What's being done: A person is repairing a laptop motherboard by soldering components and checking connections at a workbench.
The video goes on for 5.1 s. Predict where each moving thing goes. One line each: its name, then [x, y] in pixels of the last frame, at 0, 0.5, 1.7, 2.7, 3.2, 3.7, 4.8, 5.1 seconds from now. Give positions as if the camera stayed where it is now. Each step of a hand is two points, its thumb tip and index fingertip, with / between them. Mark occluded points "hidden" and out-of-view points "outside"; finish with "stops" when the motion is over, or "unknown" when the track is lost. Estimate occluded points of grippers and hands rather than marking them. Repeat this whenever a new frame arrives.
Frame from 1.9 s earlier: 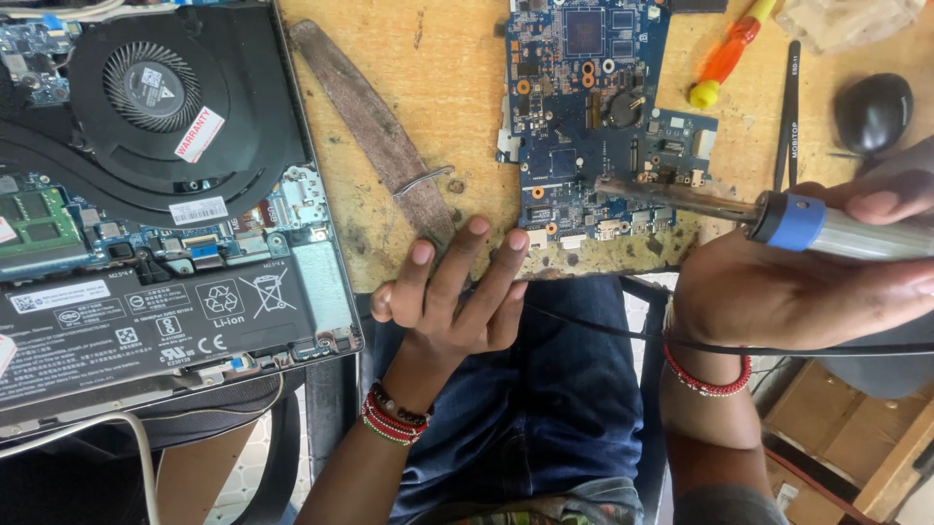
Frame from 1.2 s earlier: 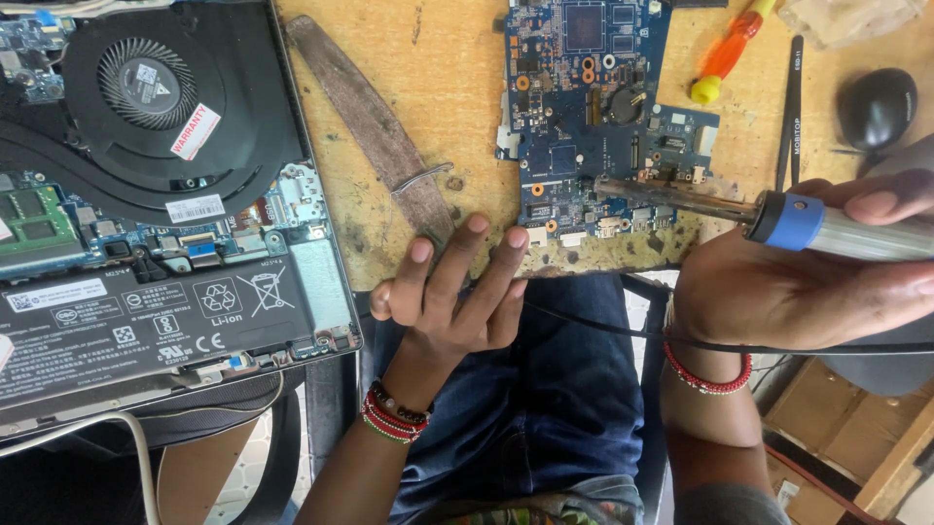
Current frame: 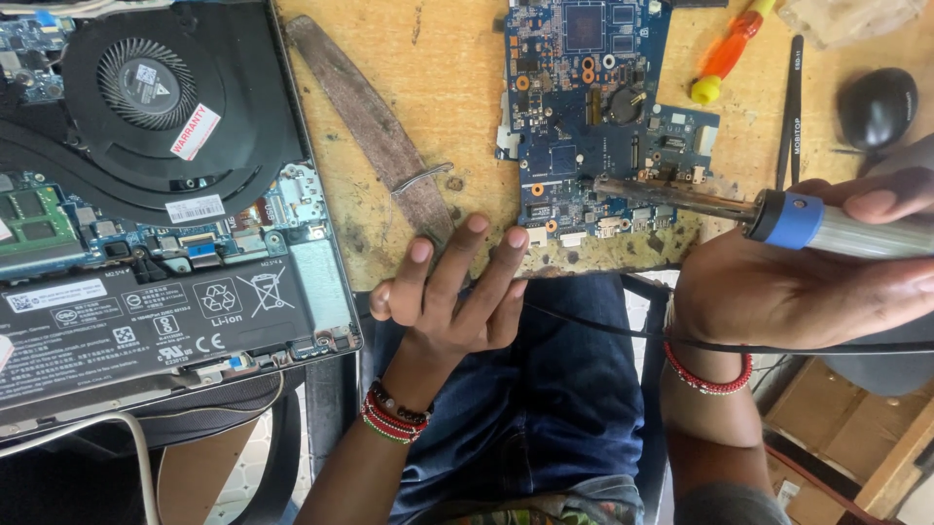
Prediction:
soldering iron with blue and grey handle: [788, 219] [786, 217] [787, 216] [797, 213] [856, 217] [743, 281] [430, 275] [423, 258]
left hand: [514, 294]/[520, 234] [516, 295]/[520, 233] [515, 294]/[519, 233] [517, 294]/[521, 233] [524, 302]/[522, 237] [526, 331]/[523, 273] [455, 431]/[408, 310] [420, 408]/[398, 294]
right hand: [927, 285]/[917, 221] [930, 275]/[881, 234] [913, 264]/[919, 215] [921, 281]/outside outside [699, 324]/[724, 337] [731, 283]/[660, 308] outside

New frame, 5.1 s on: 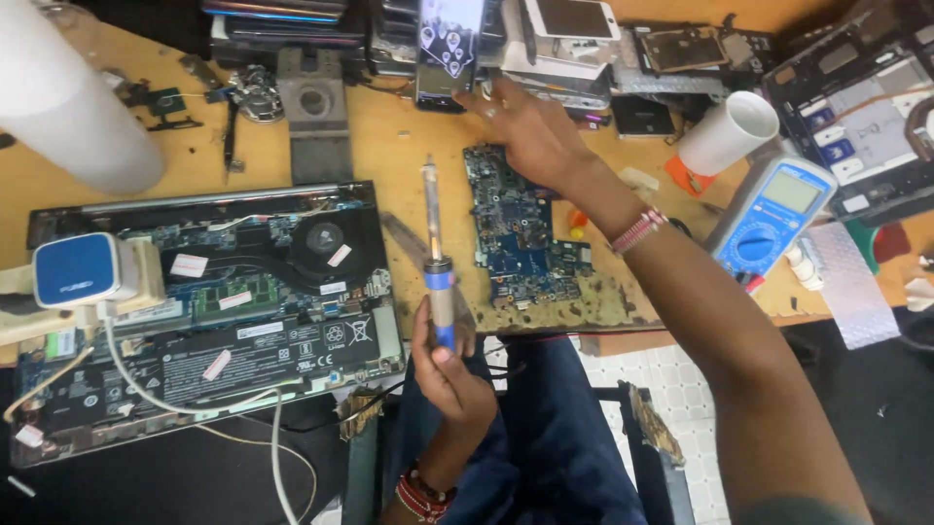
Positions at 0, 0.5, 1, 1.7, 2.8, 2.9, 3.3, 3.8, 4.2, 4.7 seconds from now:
soldering iron with blue and grey handle: [439, 277] [435, 281] [455, 289] [517, 307] [501, 339] [501, 339] [506, 339] [490, 338] [498, 339] [498, 341]
black tweezers: [632, 246] [632, 246] [634, 252] [697, 269] [626, 253] [624, 256] [597, 280] [600, 271] [585, 279] [563, 283]
left hand: [439, 351]/[427, 304] [453, 348]/[439, 307] [466, 354]/[450, 309] [511, 345]/[529, 343] [509, 357]/[519, 366] [510, 357]/[518, 366] [519, 356]/[522, 344] [499, 359]/[503, 364] [505, 356]/[510, 344] [506, 355]/[508, 342]
right hand: [523, 125]/[459, 93] [681, 170]/[666, 136] [660, 277]/[657, 250] [681, 268]/[676, 262] [619, 256]/[636, 261] [620, 257]/[638, 261] [610, 275]/[608, 273] [607, 278]/[608, 271] [612, 272]/[597, 269] [581, 274]/[580, 278]

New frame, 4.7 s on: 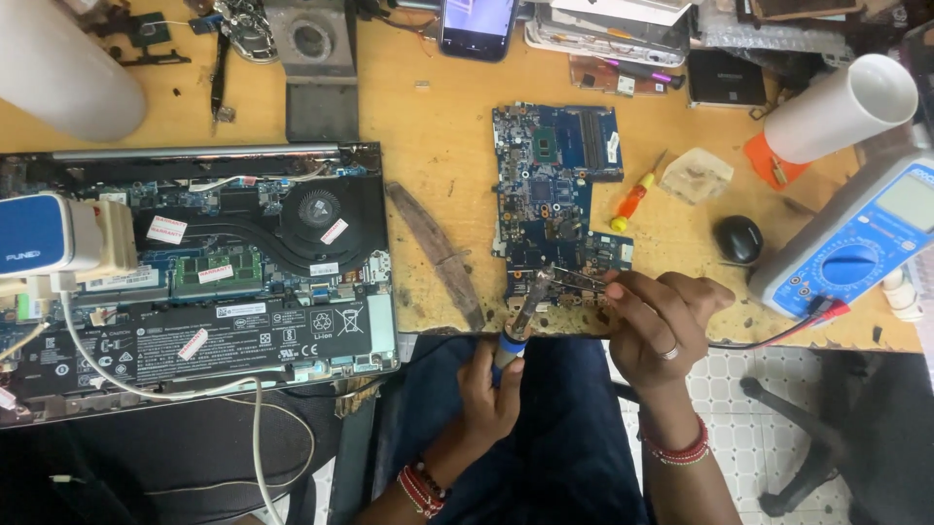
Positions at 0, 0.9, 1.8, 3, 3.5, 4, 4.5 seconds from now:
black tweezers: [595, 284] [601, 279] [602, 289] [628, 299] [629, 300] [648, 297] [632, 297]
right hand: [618, 289]/[616, 295] [652, 291]/[622, 286] [628, 300]/[621, 303] [672, 313]/[635, 311] [678, 321]/[629, 312] [687, 312]/[660, 303] [666, 311]/[637, 302]

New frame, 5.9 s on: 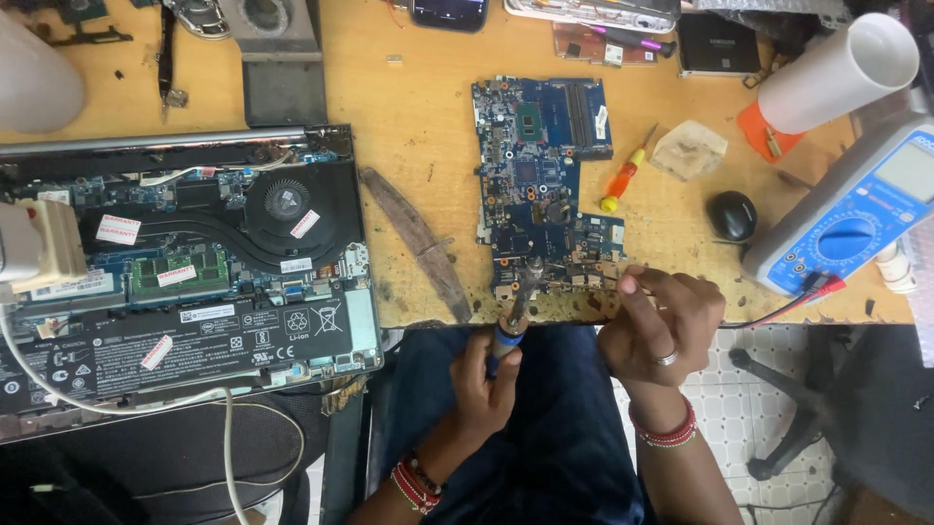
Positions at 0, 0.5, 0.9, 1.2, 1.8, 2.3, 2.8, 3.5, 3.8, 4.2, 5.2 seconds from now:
black tweezers: [613, 279] [605, 278] [600, 274] [603, 274] [599, 273] [600, 267] [600, 273] [595, 274] [593, 279] [598, 278] [709, 225]
left hand: [514, 354]/[511, 350] [503, 357]/[525, 333] [500, 357]/[514, 354] [501, 356]/[513, 359] [498, 359]/[518, 351] [497, 358]/[522, 332] [494, 358]/[519, 351] [482, 357]/[502, 363] [477, 351]/[504, 364] [473, 352]/[506, 366] [479, 355]/[506, 358]
right hand: [644, 286]/[626, 287] [637, 281]/[620, 287] [621, 279]/[613, 287] [626, 280]/[616, 285] [628, 278]/[613, 283] [623, 274]/[617, 278] [622, 279]/[616, 284] [628, 285]/[610, 283] [626, 283]/[611, 286] [633, 287]/[615, 287] [725, 237]/[707, 227]

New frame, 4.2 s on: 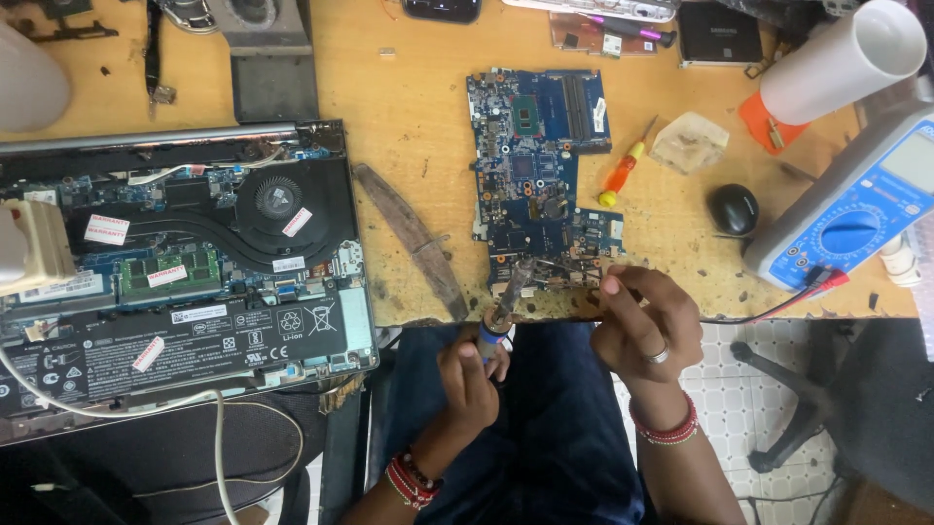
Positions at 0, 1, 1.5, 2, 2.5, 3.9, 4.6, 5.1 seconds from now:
soldering iron with blue and grey handle: [493, 330] [494, 329] [449, 346] [421, 334] [419, 341] [498, 336] [505, 333] [506, 331]
black tweezers: [591, 276] [705, 220] [663, 221] stops
flat rusty metal blade: [414, 241] [414, 241] [414, 241] [411, 247] [443, 235] [695, 237] [674, 272] [632, 259]
left hand: [467, 351]/[501, 364] [473, 353]/[502, 356] [455, 378]/[485, 349] [435, 365]/[429, 314] [426, 380]/[467, 349] [497, 370]/[516, 357] [501, 361]/[518, 359] [501, 358]/[520, 344]
right hand: [628, 284]/[610, 285] [723, 232]/[704, 222] [589, 267]/[588, 264] [435, 347]/[438, 316] [471, 271]/[463, 247] [668, 312]/[710, 195] [697, 264]/[658, 247] [649, 283]/[615, 219]

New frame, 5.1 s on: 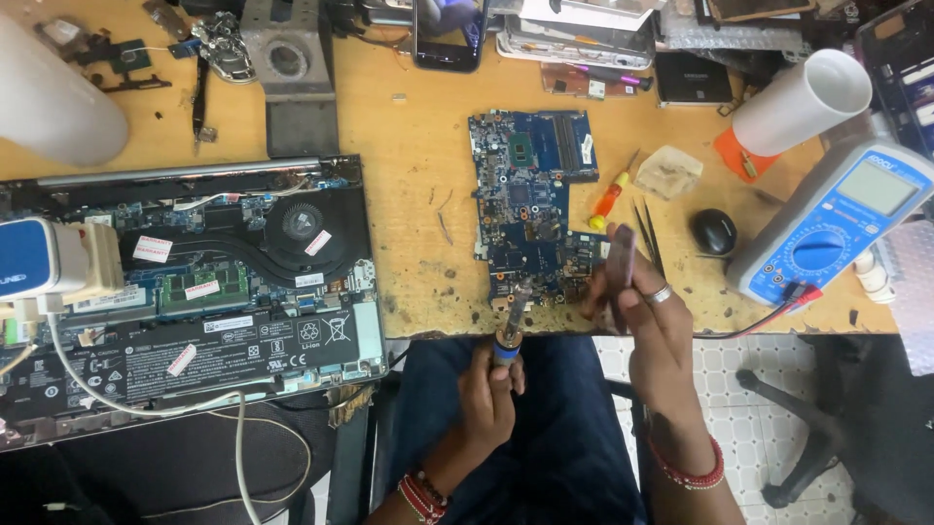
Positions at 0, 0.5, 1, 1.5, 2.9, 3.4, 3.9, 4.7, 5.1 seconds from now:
flat rusty metal blade: [619, 274] [587, 272] [571, 281] [607, 277] [602, 294] [631, 268] [623, 292] [595, 290] [620, 265]
right hand: [629, 290]/[601, 238] [594, 288]/[591, 271] [578, 293]/[559, 282] [606, 284]/[594, 282] [600, 304]/[592, 295] [632, 269]/[621, 264] [625, 293]/[615, 290] [607, 298]/[594, 287] [616, 275]/[614, 266]

